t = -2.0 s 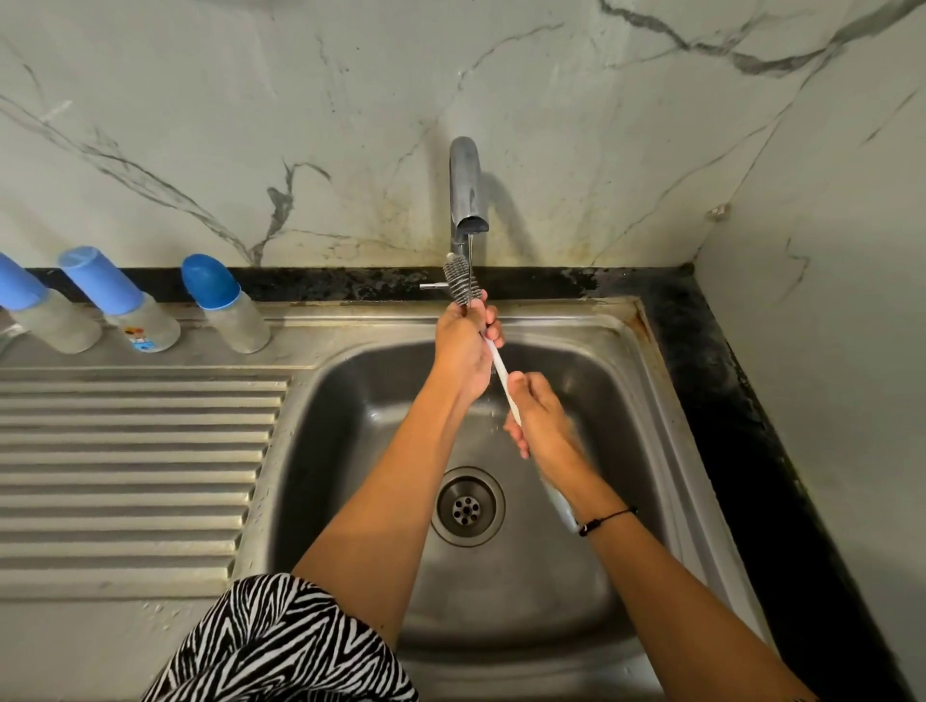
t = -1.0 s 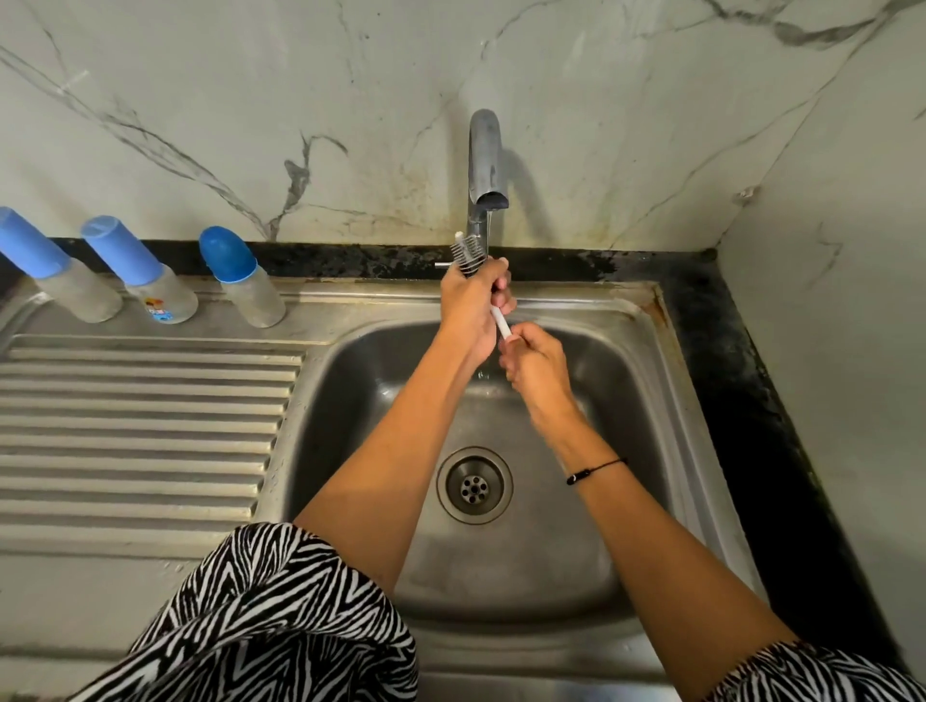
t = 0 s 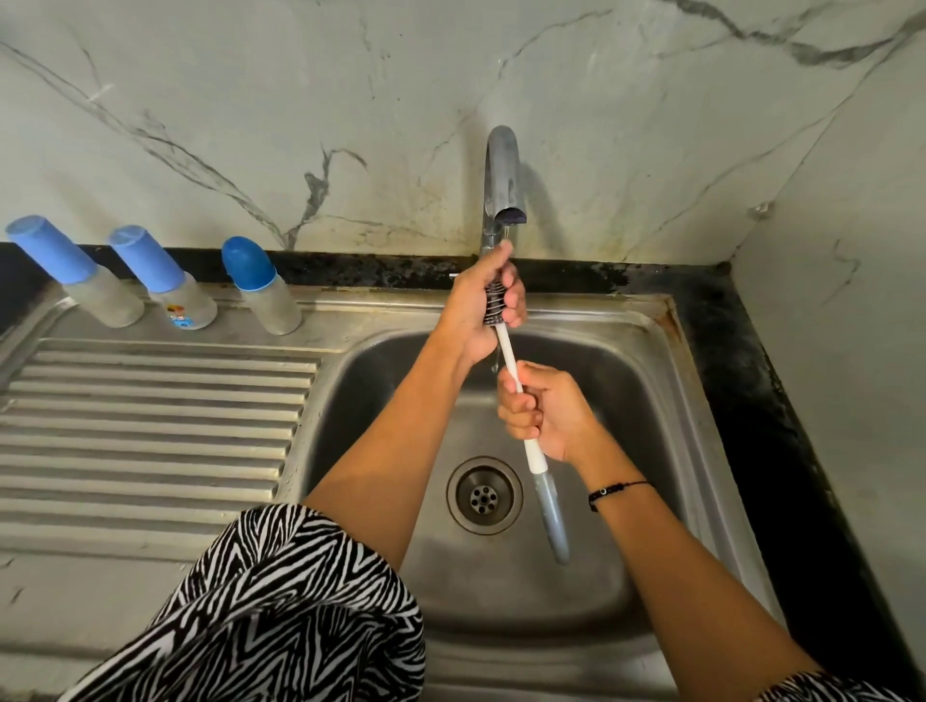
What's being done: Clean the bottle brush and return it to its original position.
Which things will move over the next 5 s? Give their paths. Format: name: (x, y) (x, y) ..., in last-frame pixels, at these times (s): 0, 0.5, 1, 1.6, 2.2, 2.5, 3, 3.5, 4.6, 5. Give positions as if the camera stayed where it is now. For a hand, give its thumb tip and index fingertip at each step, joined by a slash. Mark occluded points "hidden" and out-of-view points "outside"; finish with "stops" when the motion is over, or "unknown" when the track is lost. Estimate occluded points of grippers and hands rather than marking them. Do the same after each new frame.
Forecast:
white and grey bottle brush: (519, 397) (527, 380) (526, 399) (550, 387) (535, 405) (530, 384) (535, 397) (525, 397) (538, 391) (532, 407)
left hand: (510, 243)/(512, 281) (475, 247)/(504, 267) (508, 242)/(516, 276) (474, 267)/(504, 280) (479, 257)/(499, 282) (469, 269)/(491, 287) (499, 259)/(507, 280) (508, 255)/(513, 270) (468, 250)/(500, 275) (489, 268)/(519, 287)
right hand: (509, 372)/(511, 388) (526, 360)/(518, 362) (515, 364)/(514, 385) (537, 360)/(536, 359) (513, 360)/(517, 381) (512, 359)/(509, 360) (515, 362)/(511, 371) (513, 353)/(509, 358) (518, 366)/(513, 366) (514, 374)/(507, 383)

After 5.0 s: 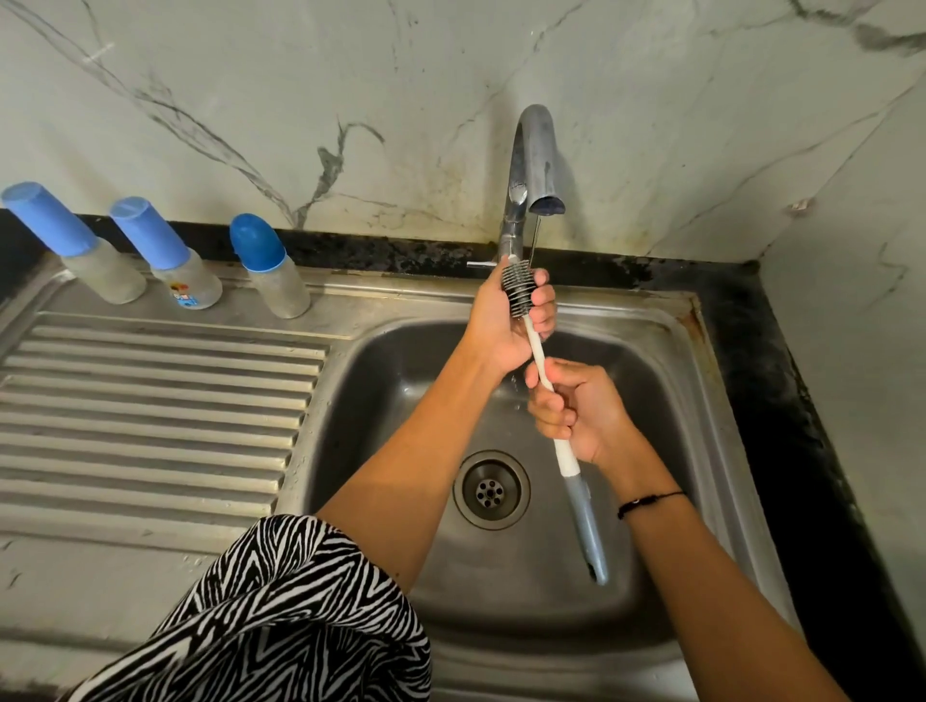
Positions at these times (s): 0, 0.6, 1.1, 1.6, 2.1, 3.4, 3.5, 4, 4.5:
white and grey bottle brush: (553, 408) (555, 382) (547, 378) (544, 351) (510, 304) (429, 223) (425, 228) (490, 284) (516, 340)
left hand: (512, 259)/(546, 281) (509, 248)/(559, 273) (523, 274)/(535, 279) (518, 285)/(539, 301) (507, 280)/(524, 296) (494, 282)/(469, 264) (497, 287)/(471, 271) (517, 304)/(524, 305) (518, 276)/(530, 284)
right hand: (535, 372)/(528, 382) (547, 357)/(536, 363) (538, 347)/(531, 350) (523, 295)/(513, 323) (509, 301)/(500, 317) (522, 335)/(516, 318) (521, 336)/(517, 323) (549, 397)/(541, 401) (545, 457)/(550, 468)

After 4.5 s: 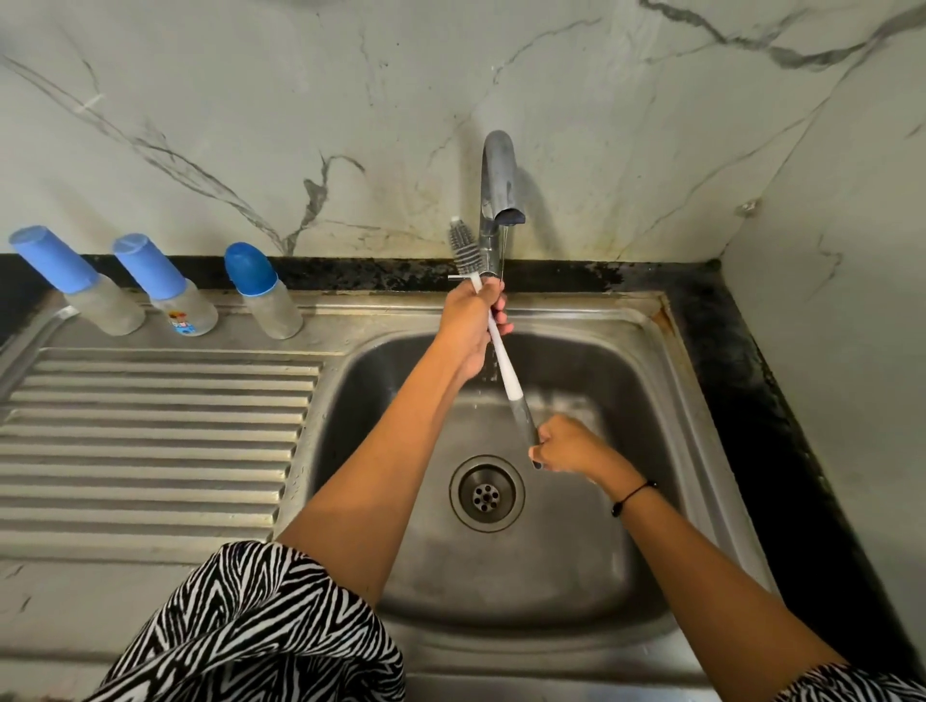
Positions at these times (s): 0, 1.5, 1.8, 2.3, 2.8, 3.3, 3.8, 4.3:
white and grey bottle brush: (496, 343) (462, 289) (425, 234) (399, 219) (416, 238) (448, 296) (467, 300) (489, 327)
left hand: (493, 284)/(505, 289) (473, 292)/(481, 294) (445, 250)/(444, 253) (457, 272)/(452, 266) (485, 305)/(462, 284) (503, 329)/(503, 328) (498, 323)/(504, 323) (474, 286)/(491, 292)
right hand: (534, 454)/(538, 464) (489, 316)/(488, 320) (492, 328)/(482, 341) (501, 333)/(495, 325) (497, 322)/(485, 336) (534, 367)/(520, 377) (528, 394)/(525, 385) (521, 405)/(521, 407)

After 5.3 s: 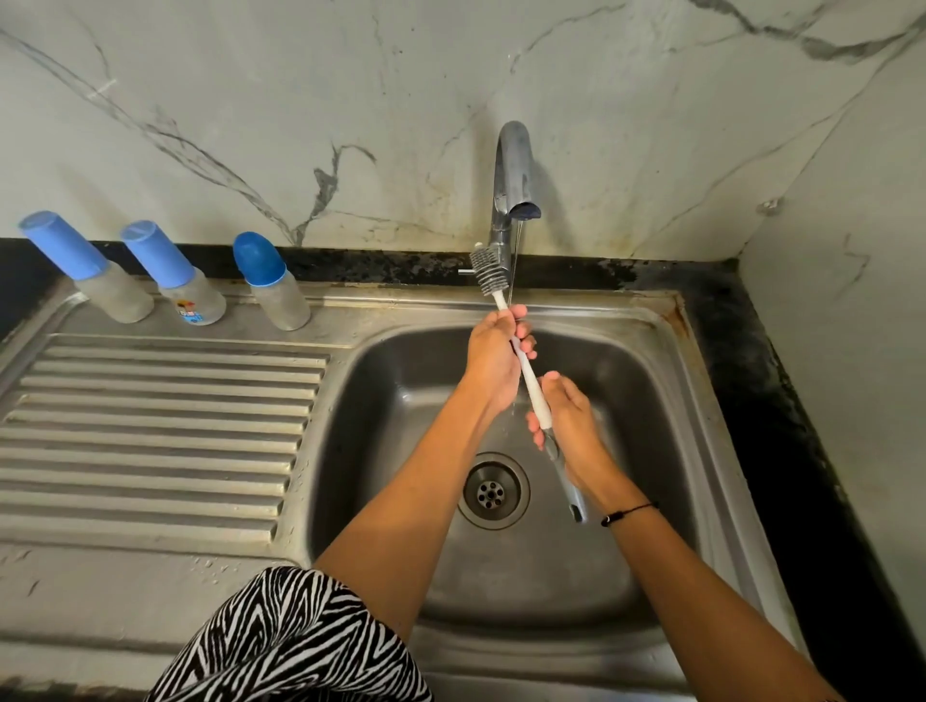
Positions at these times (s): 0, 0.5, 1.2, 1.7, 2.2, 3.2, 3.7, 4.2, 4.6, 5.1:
white and grey bottle brush: (531, 384) (532, 385) (529, 394) (532, 393) (535, 398) (535, 401) (533, 402) (532, 404) (534, 411) (547, 369)
left hand: (503, 320)/(525, 317) (508, 321)/(527, 317) (522, 333)/(527, 331) (513, 329)/(529, 321) (526, 328)/(517, 327) (523, 344)/(543, 331) (523, 350)/(541, 335) (527, 337)/(534, 333) (514, 341)/(530, 335) (482, 346)/(489, 353)
right hand: (543, 380)/(529, 390) (544, 397)/(523, 403) (536, 398)/(517, 410) (521, 410)/(524, 404) (526, 404)/(527, 399) (535, 391)/(517, 393) (536, 389)/(520, 393) (529, 386)/(515, 389) (530, 381)/(517, 385) (536, 366)/(527, 355)

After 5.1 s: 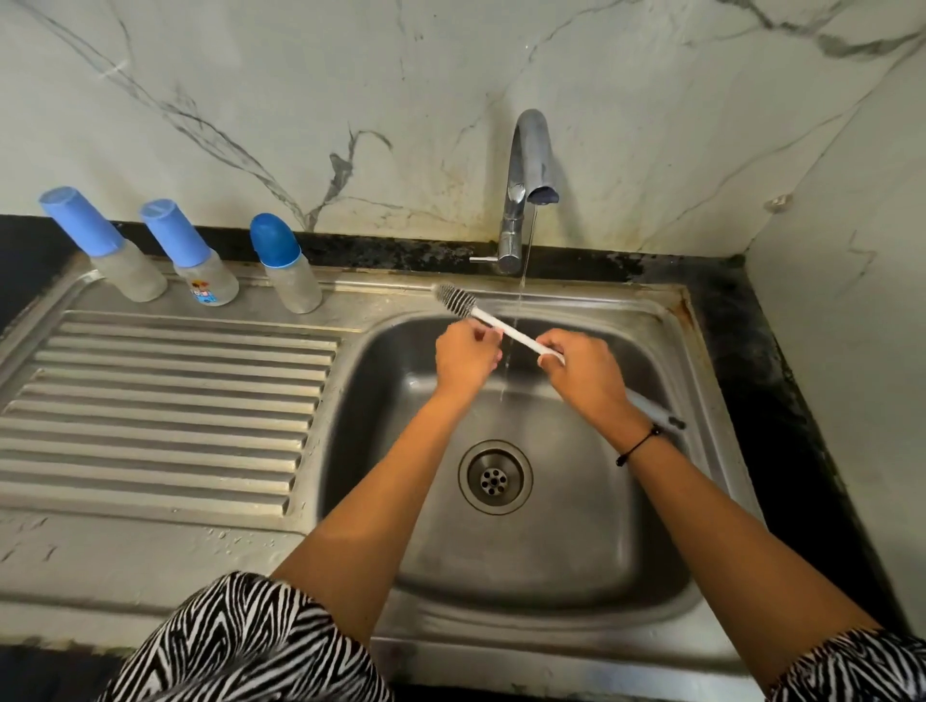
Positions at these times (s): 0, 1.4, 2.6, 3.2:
white and grey bottle brush: (556, 356) (504, 269) stops
left hand: (492, 332)/(499, 339) (438, 278)/(447, 275) (464, 278)/(453, 262) (484, 230)/(476, 236)
right hand: (545, 353)/(536, 342) (542, 276)/(541, 268) (545, 283)/(541, 266) (515, 249)/(506, 240)

